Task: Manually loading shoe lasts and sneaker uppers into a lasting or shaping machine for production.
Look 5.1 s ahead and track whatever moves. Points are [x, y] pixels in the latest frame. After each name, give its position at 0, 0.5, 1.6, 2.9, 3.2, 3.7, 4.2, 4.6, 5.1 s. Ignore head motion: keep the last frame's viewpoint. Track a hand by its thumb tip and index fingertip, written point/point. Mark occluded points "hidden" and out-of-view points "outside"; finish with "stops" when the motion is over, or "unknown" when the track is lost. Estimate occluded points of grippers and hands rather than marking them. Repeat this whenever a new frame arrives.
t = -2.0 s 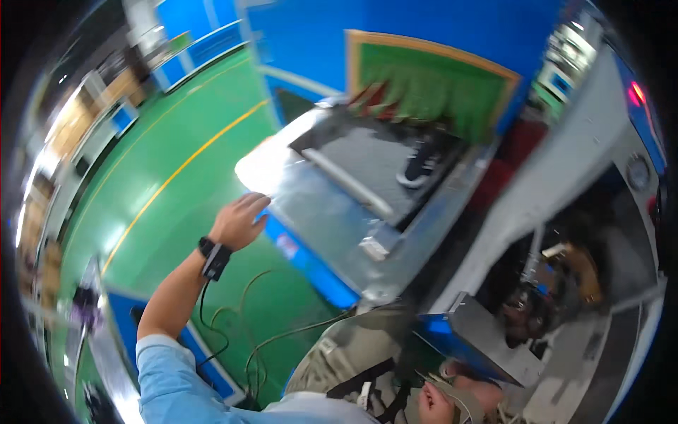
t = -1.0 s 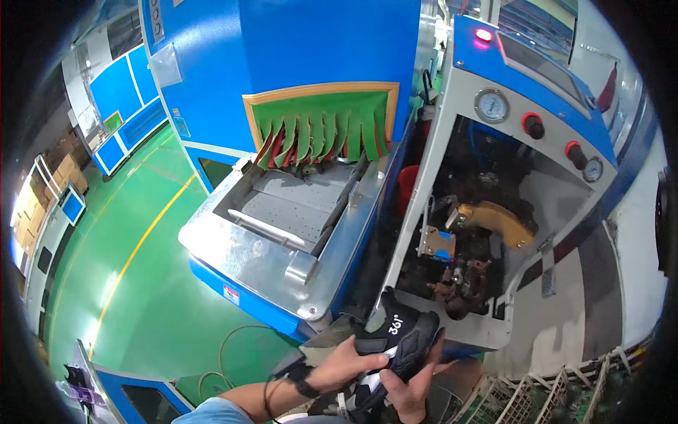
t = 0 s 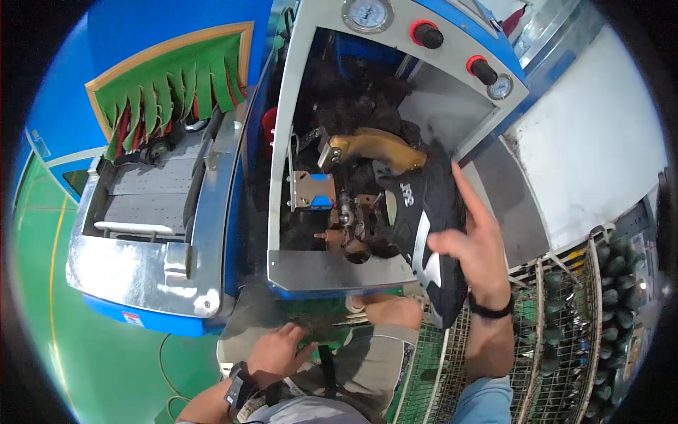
black and white sneaker: [429, 233] [418, 198] [354, 347] [296, 362] [120, 278] [91, 261] stops
black and white sneaker: [150, 154] [150, 154] [150, 154] [150, 154] [150, 154] [150, 154] [150, 162] [186, 244] [343, 367]
green shoe last: [391, 207] hidden [402, 220] [477, 384] hidden hidden hidden hidden hidden
green shoe last: hidden hidden hidden hidden hidden [160, 161] [174, 168] [193, 178] [315, 345]
left hand: [315, 345]/[304, 335] [321, 349]/[312, 346] [347, 335]/[349, 339] [293, 371]/[280, 345] [95, 302]/[97, 286] [105, 225]/[98, 216] [150, 194]/[136, 194] [177, 297]/[200, 278] [334, 393]/[326, 354]
right hand: [435, 238]/[447, 170] [394, 169]/[407, 129] [442, 270]/[410, 251] [492, 395]/[497, 387] [504, 380]/[512, 376] [387, 346]/[384, 336] [366, 341]/[366, 330] [303, 343]/[301, 302] [355, 362]/[340, 336]

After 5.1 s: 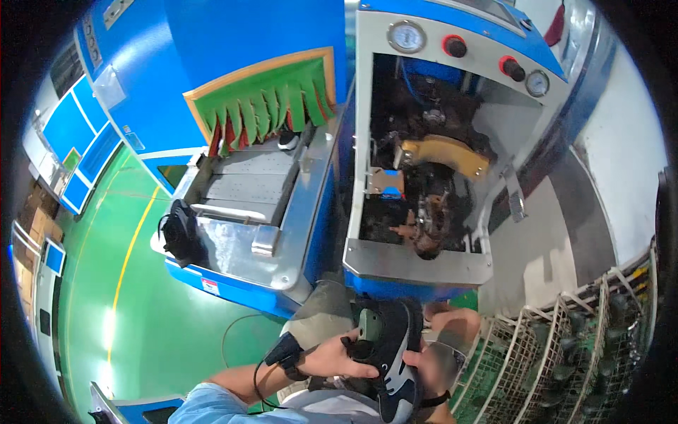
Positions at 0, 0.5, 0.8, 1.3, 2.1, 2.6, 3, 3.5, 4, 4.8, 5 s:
black and white sneaker: [180, 233] [180, 233] [180, 233] [180, 233] [180, 233] [180, 233] [180, 233] [180, 233] [180, 233] [150, 309] outside
black and white sneaker: [392, 355] [453, 335] [486, 244] [481, 205] [487, 245] [398, 348] [401, 354] [409, 352] [333, 342] [163, 320] outside
green shoe last: [370, 323] [404, 341] [442, 213] [446, 202] [451, 185] [458, 224] [508, 313] outside hidden hidden hidden
left hand: [375, 376]/[380, 341] [388, 380]/[372, 377] [406, 314]/[394, 327] [410, 250]/[416, 264] [412, 303]/[418, 298] [388, 332]/[383, 347] [367, 345]/[369, 339] [375, 332]/[375, 324] [267, 348]/[266, 332] [166, 346]/[156, 345] outside
right hand: [405, 353]/[398, 329] [486, 343]/[484, 273] [484, 241]/[500, 188] [462, 192]/[465, 146] [460, 264]/[499, 223] [486, 242]/[465, 231] [479, 356]/[513, 325] outside [544, 417]/[557, 417] [403, 324]/[402, 310] [376, 328]/[370, 314]

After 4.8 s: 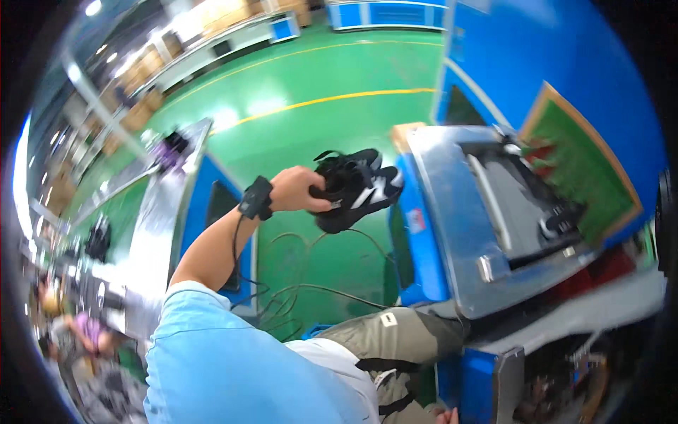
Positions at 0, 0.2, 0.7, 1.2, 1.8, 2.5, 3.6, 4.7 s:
black and white sneaker: [350, 167] [198, 197] hidden hidden hidden hidden hidden hidden
black and white sneaker: [360, 197] [218, 214] hidden hidden hidden hidden hidden hidden
black and white sneaker: [559, 223] [559, 223] [559, 223] [556, 227] [487, 282] outside outside outside
left hand: [326, 207]/[317, 192] [199, 234]/[191, 226] [217, 165]/[214, 162] [568, 221]/[561, 207] [450, 277]/[459, 266] [461, 420]/[464, 416] [440, 420]/[430, 415] outside
right hand: [444, 416]/[455, 409] [437, 399]/[448, 387] [441, 416]/[455, 405] outside [481, 407]/[494, 388] outside [583, 408]/[607, 398] outside/[566, 421]

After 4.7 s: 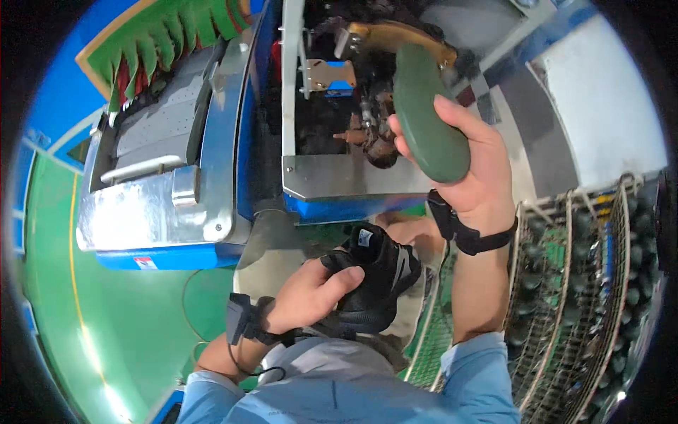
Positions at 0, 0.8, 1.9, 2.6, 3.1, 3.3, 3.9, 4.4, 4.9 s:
black and white sneaker: [373, 278] [377, 299] [95, 228] stops
black and white sneaker: [124, 105] [124, 105] [124, 105] [155, 123] [342, 283] [369, 300] [461, 131] [418, 88] [425, 104]
green shoe last: [429, 114] [485, 379] hidden hidden hidden hidden hidden hidden hidden
green shoe last: hidden hidden hidden hidden [300, 258] [331, 262] [404, 95] [397, 75] [389, 56]
left hand: [356, 274]/[359, 270] [343, 320]/[353, 290] [102, 187]/[95, 179] [142, 155]/[159, 155] [327, 312]/[310, 262] [347, 314]/[339, 280] [368, 222]/[365, 234] [345, 154]/[348, 167] [364, 206]/[368, 217]
right hand: [454, 106]/[413, 100] [489, 389]/[495, 387] [409, 253]/[405, 247] [338, 246]/[335, 222] [351, 271]/[347, 237] [373, 276]/[360, 270] [459, 125]/[476, 72] [407, 75]/[420, 33] [420, 90]/[457, 38]

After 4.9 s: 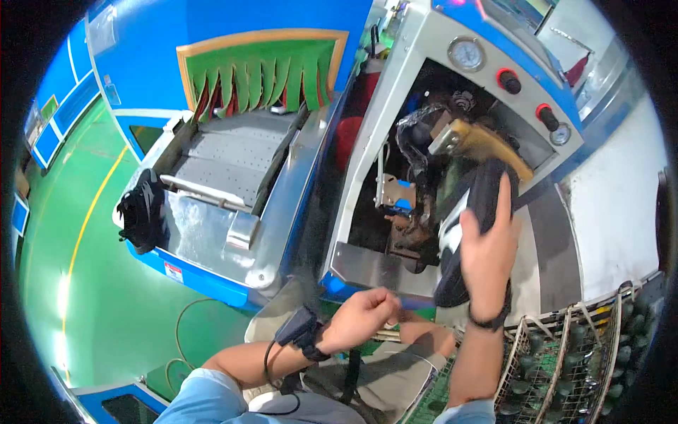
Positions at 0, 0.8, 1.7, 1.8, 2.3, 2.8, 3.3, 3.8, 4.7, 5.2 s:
black and white sneaker: [143, 212] [143, 212] hidden hidden hidden [122, 229] hidden hidden hidden hidden
black and white sneaker: [471, 233] [394, 385] [384, 371] [375, 364] [199, 204] [144, 239] hidden hidden hidden hidden
black and white sneaker: [279, 107] [279, 107] [279, 107] [279, 107] [279, 107] [279, 107] [279, 107] [279, 107] [240, 158] [375, 340]
green shoe last: [456, 185] [436, 227] outside outside hidden hidden hidden hidden hidden hidden
left hand: [399, 300]/[398, 310] [362, 393]/[361, 378] [352, 357]/[355, 347] [343, 358]/[345, 347] [153, 239]/[155, 217] [136, 276]/[126, 268] unknown
right hand: [471, 219]/[509, 180] [465, 240]/[452, 215] outside outside [470, 397]/[471, 391] [403, 327]/[402, 321] [315, 338]/[315, 330] [348, 351]/[345, 344] [363, 331]/[363, 314] [354, 368]/[421, 320]

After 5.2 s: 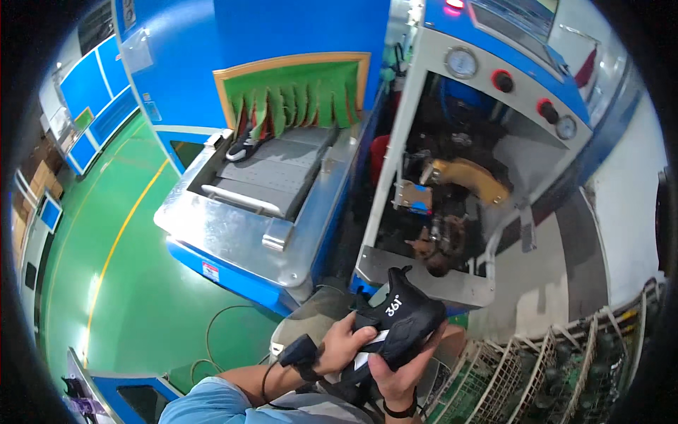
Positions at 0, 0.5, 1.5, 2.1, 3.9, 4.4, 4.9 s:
black and white sneaker: [394, 331] [482, 314] [493, 224] [410, 356] [318, 289] [181, 213] [170, 218]
green shoe last: [378, 296] [469, 277] hidden [471, 241] outside hidden hidden
left hand: [370, 326]/[373, 320] [385, 319]/[381, 333] [393, 348]/[385, 348] [405, 320]/[428, 340] [312, 269]/[310, 258] [180, 233]/[171, 229] [253, 144]/[239, 135]
right hand: [373, 357]/[440, 317] [496, 323]/[511, 281] [485, 196]/[502, 158] [413, 387]/[436, 350] outside [467, 384]/[467, 378] [418, 381]/[419, 374]

